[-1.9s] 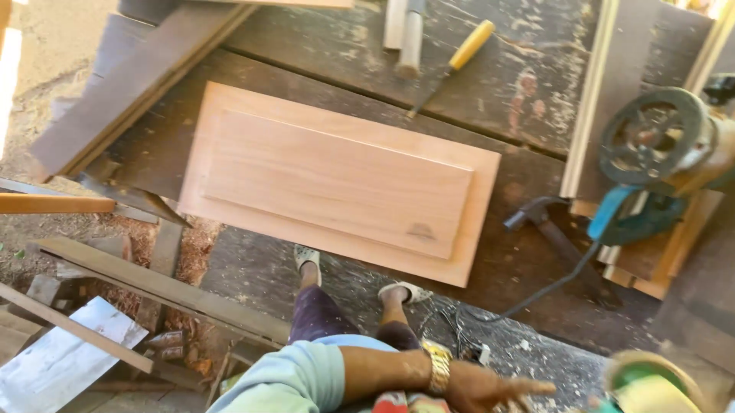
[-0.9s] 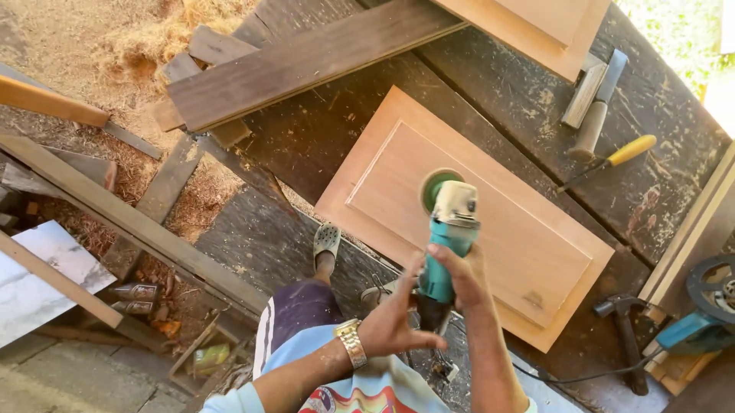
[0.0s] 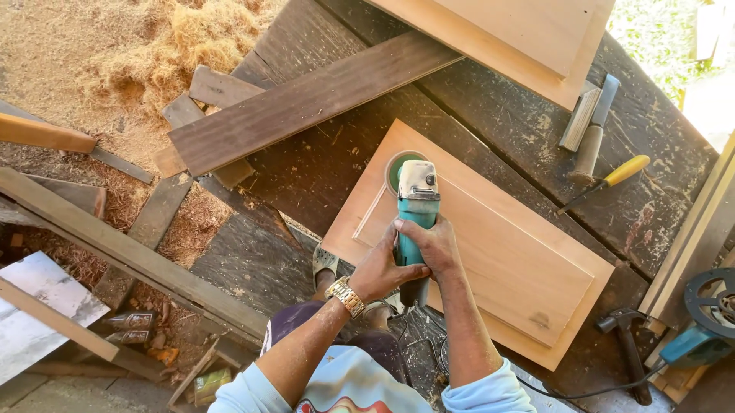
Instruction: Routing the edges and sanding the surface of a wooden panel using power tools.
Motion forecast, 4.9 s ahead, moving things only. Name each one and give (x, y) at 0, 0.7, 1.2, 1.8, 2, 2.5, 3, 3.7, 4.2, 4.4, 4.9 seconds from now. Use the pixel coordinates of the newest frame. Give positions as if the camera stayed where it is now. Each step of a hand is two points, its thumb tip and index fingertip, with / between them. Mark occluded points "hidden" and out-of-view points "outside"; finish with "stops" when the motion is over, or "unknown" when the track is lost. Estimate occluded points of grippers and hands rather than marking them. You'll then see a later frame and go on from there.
teal angle grinder with sanding disc: (417, 218) (433, 230) (411, 239) (422, 253) (411, 252) (405, 263) (390, 273) (412, 231) (428, 236) (429, 233) (422, 216)
left hand: (429, 272)/(405, 221) (442, 285)/(420, 228) (424, 297)/(400, 241) (429, 312)/(404, 253) (421, 312)/(393, 255) (416, 321)/(388, 263) (404, 330)/(378, 278) (425, 289)/(401, 234) (438, 294)/(416, 238) (439, 292)/(417, 235) (438, 273)/(409, 221)
right hand: (402, 224)/(408, 217) (418, 234)/(423, 228) (397, 248)/(401, 241) (405, 262)/(410, 256) (396, 264)/(401, 257) (390, 273)/(396, 264) (375, 285)/(381, 273) (397, 240)/(402, 232) (413, 244)/(418, 236) (416, 242)/(420, 233) (408, 225)/(413, 217)

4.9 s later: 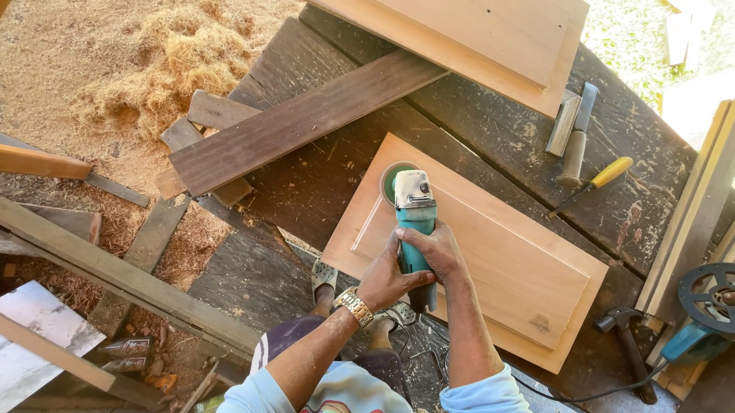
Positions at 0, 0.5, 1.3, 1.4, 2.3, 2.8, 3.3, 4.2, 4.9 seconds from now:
teal angle grinder with sanding disc: (415, 223) (426, 229) (452, 248) (460, 253) (552, 317) (577, 343) (587, 362) (563, 388) (513, 362)
left hand: (434, 278)/(402, 228) (441, 285)/(413, 234) (463, 306)/(441, 252) (473, 312)/(451, 258) (559, 374)/(534, 317) (585, 400)/(561, 342) outside/(566, 355) outside/(545, 387) outside/(497, 368)
right hand: (402, 232)/(406, 224) (413, 236)/(418, 229) (439, 256)/(441, 249) (450, 261)/(449, 253) (543, 324)/(534, 313) (571, 350)/(558, 338) (584, 369)/(570, 354) (560, 398)/(548, 384) (506, 376)/(498, 361)

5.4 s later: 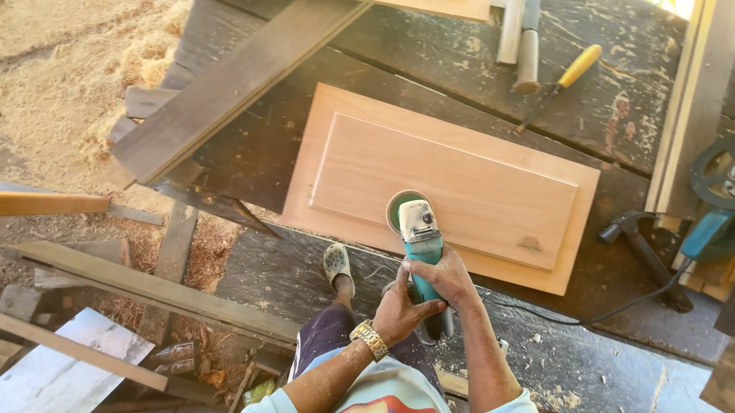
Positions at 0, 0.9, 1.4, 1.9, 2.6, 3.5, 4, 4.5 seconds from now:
teal angle grinder with sanding disc: (421, 249) (339, 218) (361, 217) (432, 242) (521, 267) (591, 282) (578, 264) (534, 243)
left hand: (443, 305)/(416, 260) (365, 268)/(343, 234) (383, 271)/(363, 236) (449, 298)/(428, 259) (534, 324)/(511, 278) (605, 339)/(570, 284) (595, 319)/(563, 268) (552, 298)/(521, 249)
right hand: (409, 264)/(414, 253) (327, 236)/(336, 223) (347, 236)/(356, 221) (419, 256)/(423, 244) (510, 277)/(507, 268) (583, 288)/(572, 282) (569, 270)/(560, 264) (522, 251)/(516, 247)

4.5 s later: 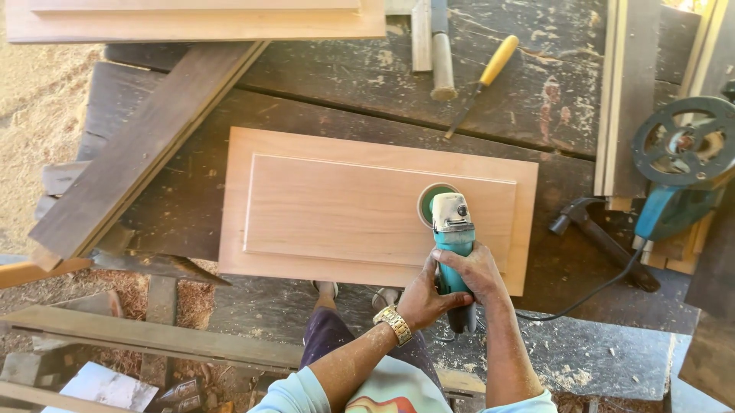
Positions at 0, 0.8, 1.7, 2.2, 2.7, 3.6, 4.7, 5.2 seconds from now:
teal angle grinder with sanding disc: (454, 242) (326, 230) (253, 229) (271, 218) (291, 211) (274, 202) (411, 227) (481, 240)
left hand: (471, 300)/(445, 249) (343, 284)/(327, 240) (277, 277)/(265, 244) (292, 269)/(281, 233) (306, 266)/(296, 227) (291, 256)/(284, 219) (432, 283)/(410, 244) (500, 298)/(474, 250)
right hand: (440, 254)/(442, 247) (311, 245)/(325, 233) (241, 250)/(258, 228) (257, 237)/(273, 222) (277, 228)/(294, 219) (260, 219)/(277, 208) (397, 243)/(403, 232) (468, 253)/(468, 246)

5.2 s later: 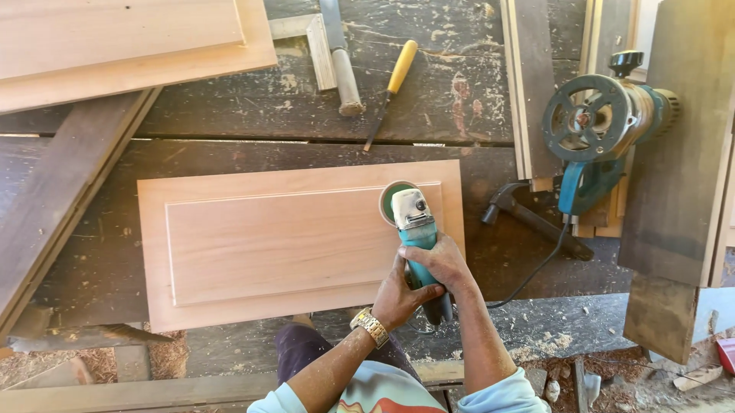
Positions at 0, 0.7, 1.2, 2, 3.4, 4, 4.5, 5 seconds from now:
teal angle grinder with sanding disc: (417, 236) (471, 247) (439, 254) (313, 260) (237, 291) (343, 286) (417, 283) (469, 293)
left hand: (440, 289)/(413, 247) (487, 302)/(455, 252) (462, 309)/(433, 260) (339, 313)/(316, 271) (267, 340)/(252, 306) (370, 339)/(348, 302) (441, 340)/(410, 295) (487, 349)/(456, 297)
right hand: (405, 252)/(408, 243) (458, 256)/(459, 247) (429, 268)/(431, 257) (301, 277)/(311, 266) (227, 316)/(240, 291) (332, 308)/(339, 289) (406, 300)/(410, 287) (459, 305)/(458, 293)

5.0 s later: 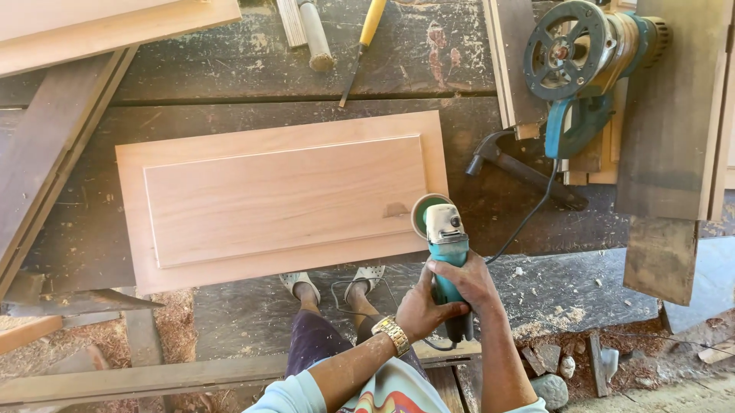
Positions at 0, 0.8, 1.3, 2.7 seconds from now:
teal angle grinder with sanding disc: (447, 252) (430, 253) (340, 264) (458, 371)
small raised wooden panel with dark knot: (286, 200) (286, 200) (286, 200) (205, 166)
left hand: (466, 308)/(435, 259) (450, 310)/(421, 260) (344, 323)/(327, 274) (24, 206)/(24, 202)
right hand: (434, 264)/(438, 255) (418, 265)/(420, 257) (328, 283)/(336, 269) (454, 362)/(464, 349)

